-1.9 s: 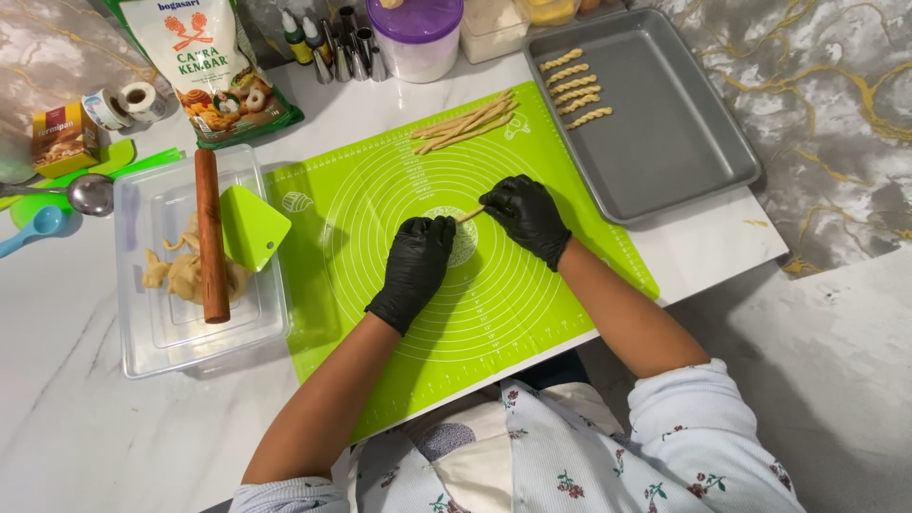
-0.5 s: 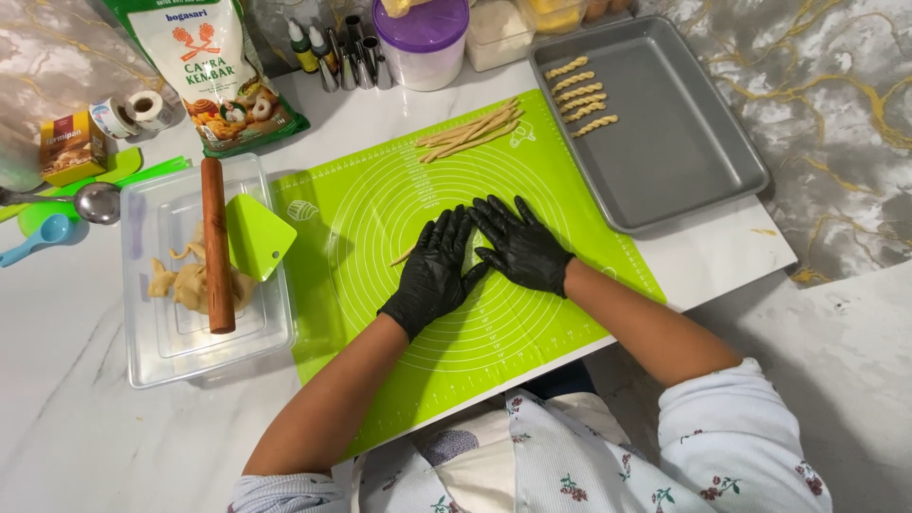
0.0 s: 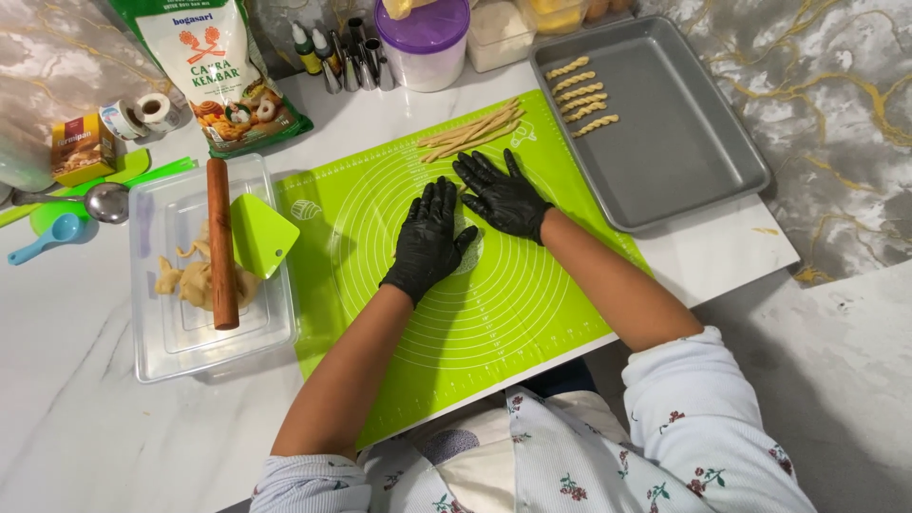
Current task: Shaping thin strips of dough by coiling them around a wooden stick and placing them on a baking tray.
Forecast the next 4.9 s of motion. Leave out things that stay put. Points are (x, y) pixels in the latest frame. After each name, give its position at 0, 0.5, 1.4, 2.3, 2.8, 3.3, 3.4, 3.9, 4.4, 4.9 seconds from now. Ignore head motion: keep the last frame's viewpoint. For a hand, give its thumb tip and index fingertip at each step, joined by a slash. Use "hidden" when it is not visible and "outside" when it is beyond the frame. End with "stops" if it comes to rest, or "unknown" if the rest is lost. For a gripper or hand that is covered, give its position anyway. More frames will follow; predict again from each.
thin dough strip: (444, 222) (443, 208) (472, 273) (452, 235) (459, 233) (459, 249) (457, 259) (449, 267) (444, 259) (452, 259)
left hand: (473, 230)/(453, 184) (410, 251)/(414, 229) (474, 345)/(457, 286) (403, 269)/(403, 255) (435, 308)/(420, 265) (484, 355)/(467, 299) (493, 364)/(478, 306) (496, 371)/(485, 317) (401, 219)/(408, 195) (437, 222)/(448, 192)
right hand: (464, 199)/(453, 167) (479, 195)/(477, 188) (476, 307)/(455, 273) (495, 216)/(493, 205) (512, 229)/(504, 211) (458, 214)/(440, 186) (439, 213)/(419, 188) (376, 221)/(353, 201) (455, 303)/(426, 273) (473, 360)/(437, 321)

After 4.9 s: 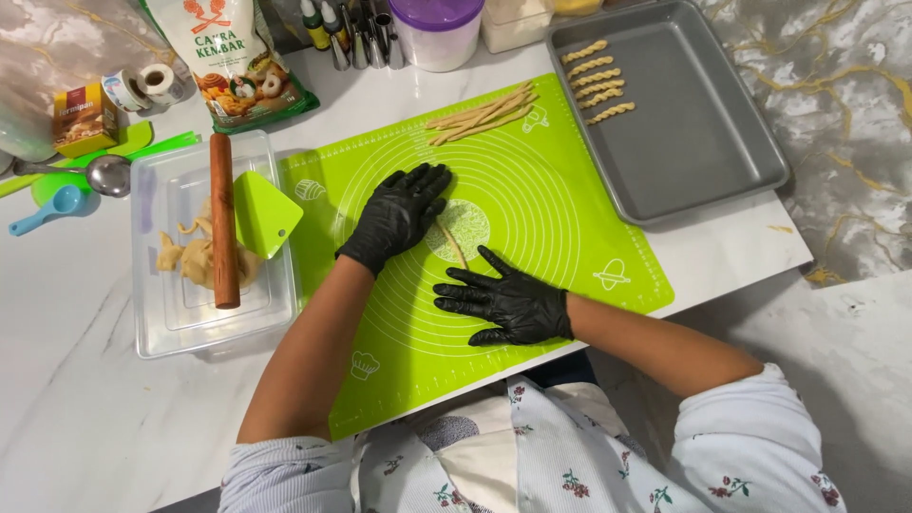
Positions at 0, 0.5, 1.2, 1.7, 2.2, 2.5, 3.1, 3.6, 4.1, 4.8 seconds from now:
thin dough strip: (455, 244) (452, 241) (452, 234) (426, 229) (407, 212) (404, 206) (415, 211) (423, 205) stops
left hand: (440, 205)/(453, 174) (412, 203)/(417, 189) (425, 212)/(435, 192) (421, 217)/(417, 202) (382, 202)/(377, 189) (382, 200)/(376, 187) (395, 206)/(388, 199) (396, 207)/(391, 196) (394, 211)/(394, 209) (399, 215)/(396, 204)
right hand: (472, 347)/(437, 305) (507, 333)/(480, 307) (473, 254)/(469, 249) (415, 212)/(420, 167) (424, 211)/(409, 214) (430, 201)/(418, 191) (426, 214)/(424, 195) (433, 201)/(431, 184) stops

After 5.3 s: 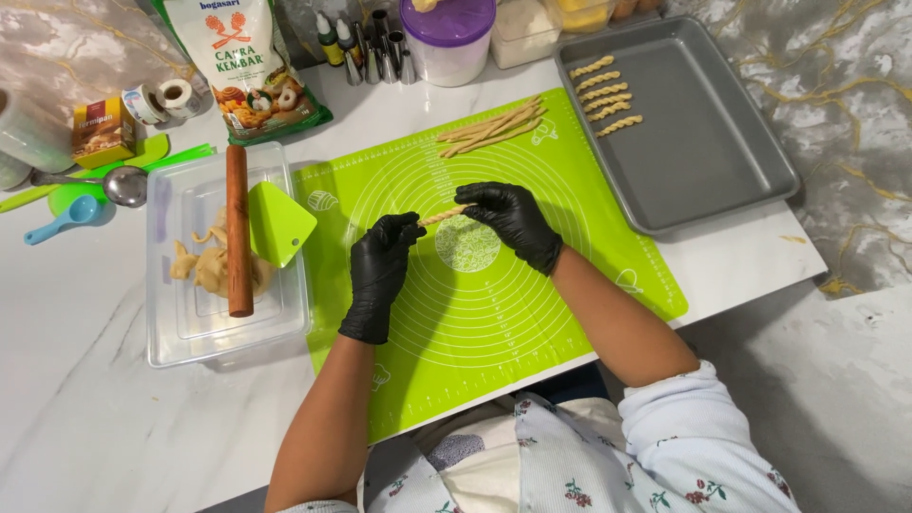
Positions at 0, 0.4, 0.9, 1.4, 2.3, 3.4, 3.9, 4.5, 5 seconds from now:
thin dough strip: (443, 215) (443, 220) (608, 140) (613, 112) (619, 120) stops
thin dough strip: hidden hidden hidden hidden (500, 130) (458, 181) (476, 259) hidden hidden
left hand: (413, 228)/(414, 215) (415, 231)/(421, 216) (440, 250)/(437, 221) (439, 251)/(438, 220) (436, 250)/(436, 219) (442, 240)/(406, 185) (444, 278)/(448, 260) (497, 371)/(498, 313) (501, 321)/(482, 268)
right hand: (456, 206)/(454, 189) (459, 209)/(456, 199) (623, 126)/(620, 116) (626, 93)/(621, 92) (541, 108)/(532, 94) (459, 183)/(457, 167) (508, 249)/(507, 244) (513, 338)/(498, 306) (482, 308)/(479, 266)

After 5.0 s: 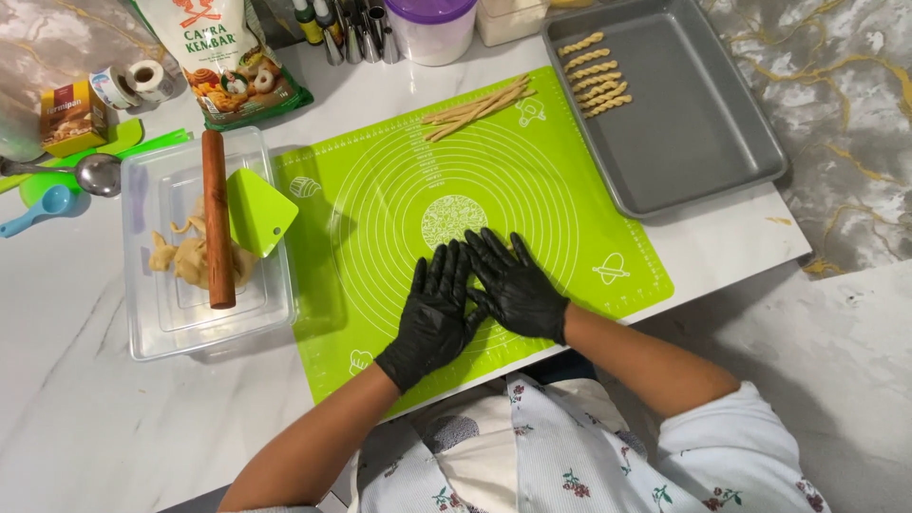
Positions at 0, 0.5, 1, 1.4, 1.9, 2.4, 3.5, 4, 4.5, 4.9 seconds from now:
thin dough strip: hidden hidden (458, 213) (482, 285) (474, 258) (466, 232) (483, 243) (472, 259) stops
left hand: (487, 305)/(467, 252) (440, 193)/(412, 157) (414, 232)/(417, 219) (446, 310)/(447, 290) (485, 307)/(468, 252) (439, 245)/(429, 207) (468, 344)/(459, 282) (492, 375)/(486, 311) (485, 382)/(495, 331) (416, 258)/(427, 232)
right hand: (468, 293)/(464, 250) (441, 164)/(430, 136) (488, 203)/(493, 196) (515, 286)/(510, 263) (474, 301)/(474, 248) (471, 197)/(456, 181) (517, 213)/(512, 182) (435, 199)/(423, 165) (409, 185)/(391, 158) (470, 295)/(443, 262)

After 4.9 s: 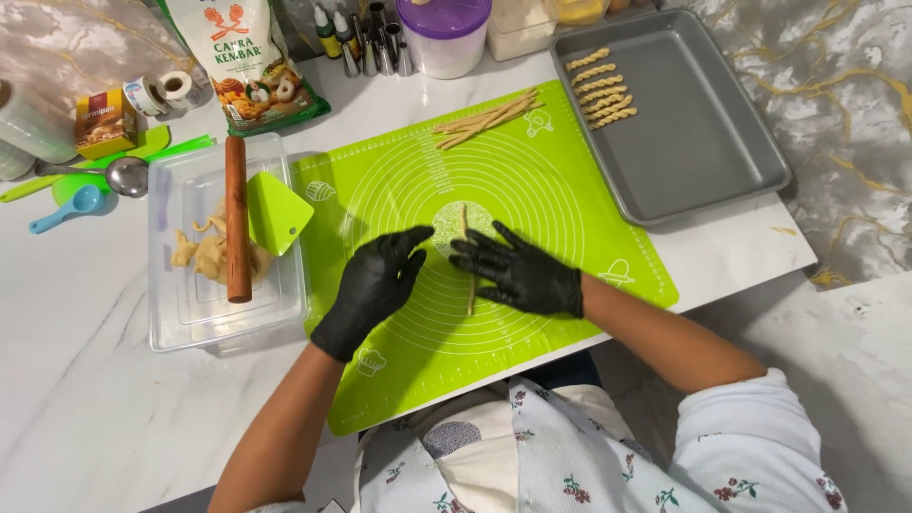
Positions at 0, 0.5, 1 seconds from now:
left hand: (422, 257)/(433, 232) (459, 234)/(477, 207) (430, 234)/(444, 214)
right hand: (474, 294)/(448, 261) (487, 343)/(458, 307) (524, 318)/(497, 312)

